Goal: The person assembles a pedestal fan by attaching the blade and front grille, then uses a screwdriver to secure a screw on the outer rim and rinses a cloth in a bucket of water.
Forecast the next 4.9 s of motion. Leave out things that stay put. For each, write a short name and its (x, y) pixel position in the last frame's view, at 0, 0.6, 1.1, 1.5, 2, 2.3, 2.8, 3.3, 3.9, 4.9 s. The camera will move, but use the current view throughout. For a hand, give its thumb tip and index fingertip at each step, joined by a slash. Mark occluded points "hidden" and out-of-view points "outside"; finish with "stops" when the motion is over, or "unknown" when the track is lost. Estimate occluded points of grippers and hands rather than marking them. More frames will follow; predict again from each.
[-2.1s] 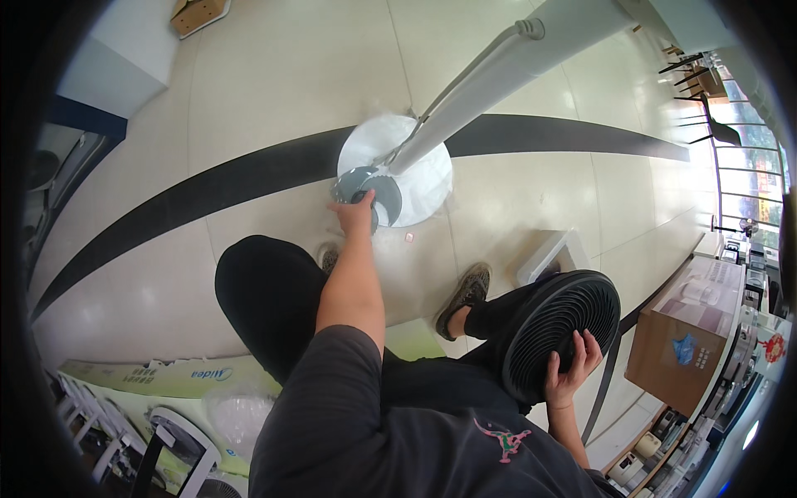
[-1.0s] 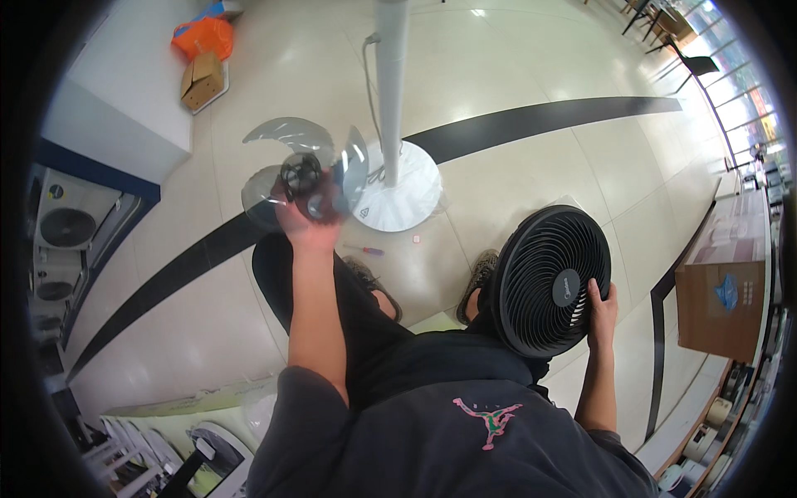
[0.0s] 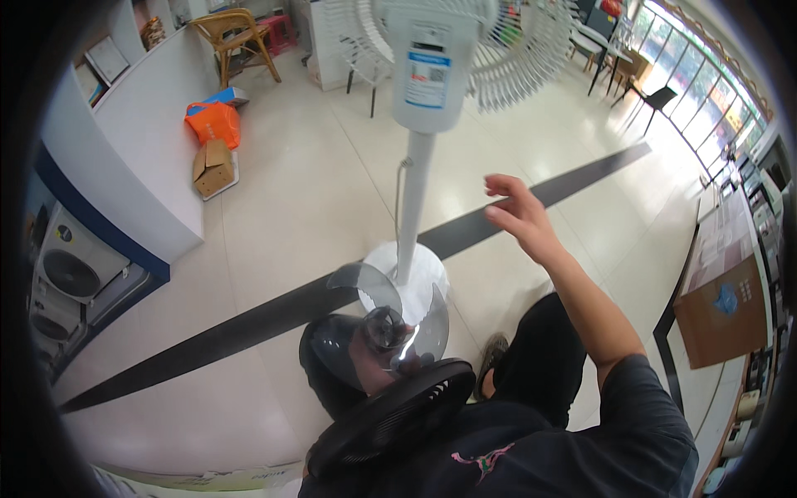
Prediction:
translucent gray fan blade: (385, 326) (372, 327) (370, 310) (388, 311) (386, 309) (384, 312) (403, 309) (417, 309) (416, 313) (274, 282)
round black fan grille: (394, 416) (361, 393) (383, 390) (398, 393) (394, 393) (393, 402) (414, 401) (423, 398) (428, 416) (510, 443)
white pedestal fan: (432, 68) (490, 66) (515, 63) (491, 90) (494, 77) (492, 72) (505, 66) (478, 51) (488, 53) (528, 60)
left hand: (382, 331)/(377, 316) (391, 341)/(363, 321) (394, 325)/(380, 305) (415, 329)/(390, 303) (398, 324)/(392, 308) (410, 333)/(389, 310) (417, 324)/(406, 299) (391, 306)/(416, 300) (397, 307)/(427, 310) (241, 290)/(269, 269)
right hand: (491, 212)/(489, 183) (428, 181)/(426, 173) (426, 159)/(436, 161) (422, 169)/(437, 159) (426, 149)/(439, 140) (439, 150)/(451, 140) (441, 147)/(453, 137) (422, 131)/(434, 120) (428, 142)/(437, 130) (504, 392)/(498, 373)

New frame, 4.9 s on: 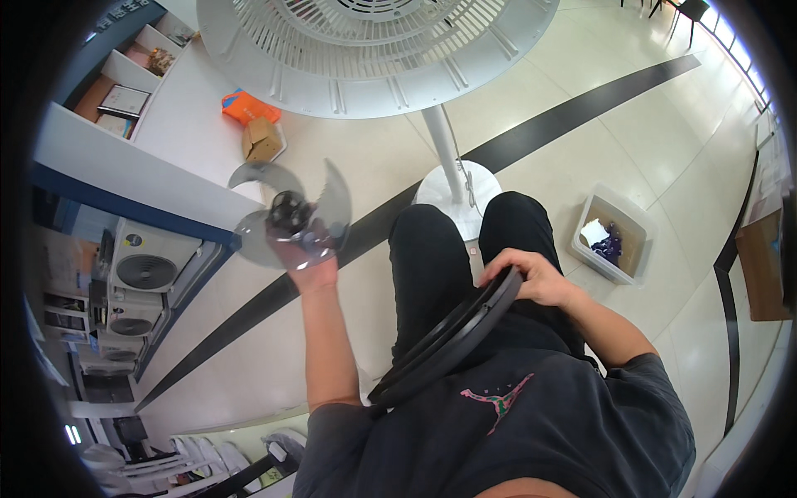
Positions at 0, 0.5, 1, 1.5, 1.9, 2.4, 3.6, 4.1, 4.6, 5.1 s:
translucent gray fan blade: (290, 213) (310, 253) (478, 227) (471, 228) (480, 235) (488, 167) (481, 183) (514, 179) (508, 181) (518, 137)
round black fan grille: (448, 336) (490, 252) (448, 229) stops
left hand: (265, 223)/(286, 204) (270, 260)/(308, 218) (461, 239)/(459, 211) (470, 242)/(461, 205) (488, 265)/(458, 198) (404, 240)/(408, 227) (412, 198)/(447, 195) (480, 244)/(469, 199) (488, 281)/(497, 276) (396, 227)/(393, 205)
right hand: (500, 298)/(494, 278) (538, 218)/(535, 225) (532, 219)/(537, 201) (488, 258)/(493, 180) (499, 252)/(493, 165) (497, 195)/(516, 108) (518, 203)/(515, 175) (510, 223)/(542, 152) (507, 198)/(532, 119) (496, 196)/(553, 86)

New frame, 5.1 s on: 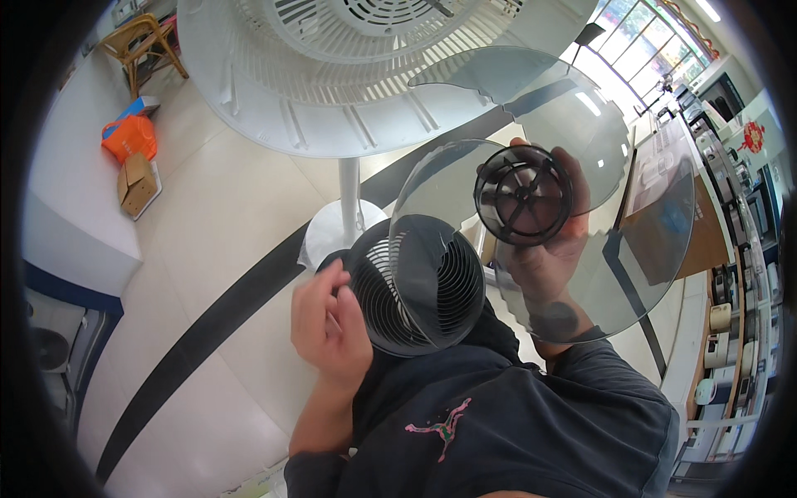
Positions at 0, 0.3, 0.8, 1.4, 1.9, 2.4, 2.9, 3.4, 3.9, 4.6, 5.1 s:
translucent gray fan blade: (524, 194) (540, 163) (546, 136) (570, 209) (549, 248) (541, 262) (526, 256) (535, 238) (546, 205) (547, 69) (551, 59)
left hand: (343, 290)/(340, 266) (334, 245)/(332, 227) (377, 243)/(364, 229) (357, 257)/(350, 241) (342, 287)/(334, 269) (478, 300)/(506, 284) (504, 281)/(515, 261) (497, 278)/(521, 246) (240, 321)/(221, 252) (379, 232)/(375, 215) (345, 231)/(345, 217)
right hand: (516, 255)/(547, 143) (545, 219)/(565, 115) (578, 179)/(547, 93) (622, 191)/(555, 113) (601, 270)/(536, 148) (603, 275)/(516, 164) (600, 238)/(507, 166) (581, 229)/(523, 174) (613, 219)/(534, 155) (538, 98)/(605, 50) (566, 96)/(608, 42)

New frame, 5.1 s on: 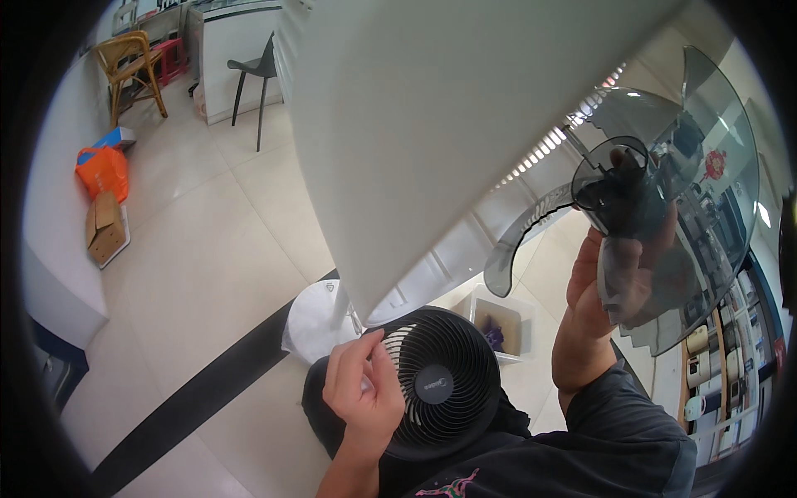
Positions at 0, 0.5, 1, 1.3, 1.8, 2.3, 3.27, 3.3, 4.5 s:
translucent gray fan blade: (619, 189) (635, 238) (586, 310) (547, 329) (543, 361) (552, 312) (651, 189) (655, 186) (622, 197)
small white blade nut: hidden (458, 465) hidden hidden hidden hidden (387, 377) (390, 373) (355, 384)
left hand: (376, 349)/(377, 334) (524, 440)/(545, 413) (530, 372)/(519, 324) (483, 372)/(500, 335) (479, 381)/(497, 347) (498, 321)/(496, 294) (434, 340)/(373, 290) (438, 338)/(374, 286) (405, 330)/(264, 253)
right hand: (637, 237)/(664, 172) (669, 291)/(648, 195) (575, 385)/(645, 268) (581, 369)/(644, 284) (593, 373)/(631, 325) (565, 369)/(648, 291) (607, 206)/(685, 160) (610, 201)/(685, 157) (639, 209)/(594, 181)

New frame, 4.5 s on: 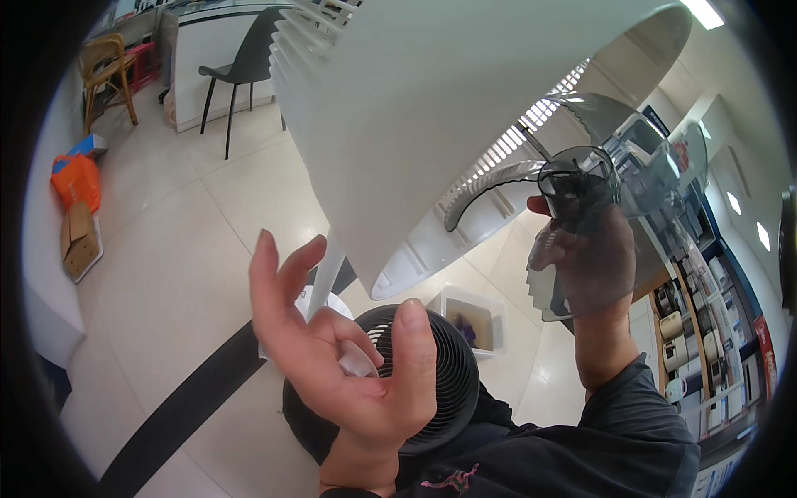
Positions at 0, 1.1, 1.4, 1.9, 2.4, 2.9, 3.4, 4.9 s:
translucent gray fan blade: (582, 189) (552, 234) (563, 227) (594, 224) (566, 204) (580, 239) (566, 269) (564, 188)
small white blade nut: (356, 364) (517, 337) (517, 342) (569, 348) (538, 348) (559, 355) hidden hidden
left hand: (399, 310)/(263, 248) (513, 253)/(501, 231) (501, 264)/(503, 238) (571, 291)/(550, 256) (528, 301)/(520, 256) (544, 347)/(538, 229) (527, 345)/(518, 269) (329, 315)/(191, 241)
right hand: (598, 199)/(556, 177) (550, 287)/(602, 199) (576, 282)/(632, 189) (588, 282)/(650, 201) (579, 237)/(658, 179) (576, 277)/(642, 195) (581, 321)/(612, 232) (548, 215)/(612, 155)

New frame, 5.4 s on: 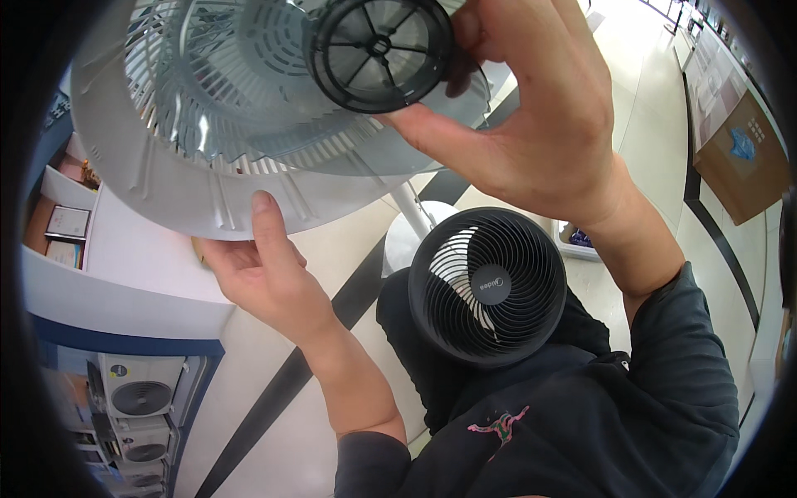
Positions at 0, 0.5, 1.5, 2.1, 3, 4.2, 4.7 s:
translucent gray fan blade: (379, 47) (366, 54) (372, 54) (365, 44) (371, 45) (354, 37) (354, 37)
white pedestal fan: (286, 62) (286, 62) (286, 62) (286, 62) (273, 70) (296, 29) (296, 29)
small white blade nut: hidden hidden hidden hidden hidden (368, 328) (426, 257)
left hand: (253, 195)/(231, 188) (260, 194)/(241, 192) (285, 191)/(264, 185) (289, 196)/(257, 177) (317, 206)/(259, 180) (357, 290)/(344, 252) (406, 218)/(421, 184)
right hand: (406, 57)/outside (418, 50)/outside (425, 72)/(395, 5) (407, 85)/(366, 2) (447, 85)/outside (472, 220)/(436, 166) (450, 266)/(434, 240)

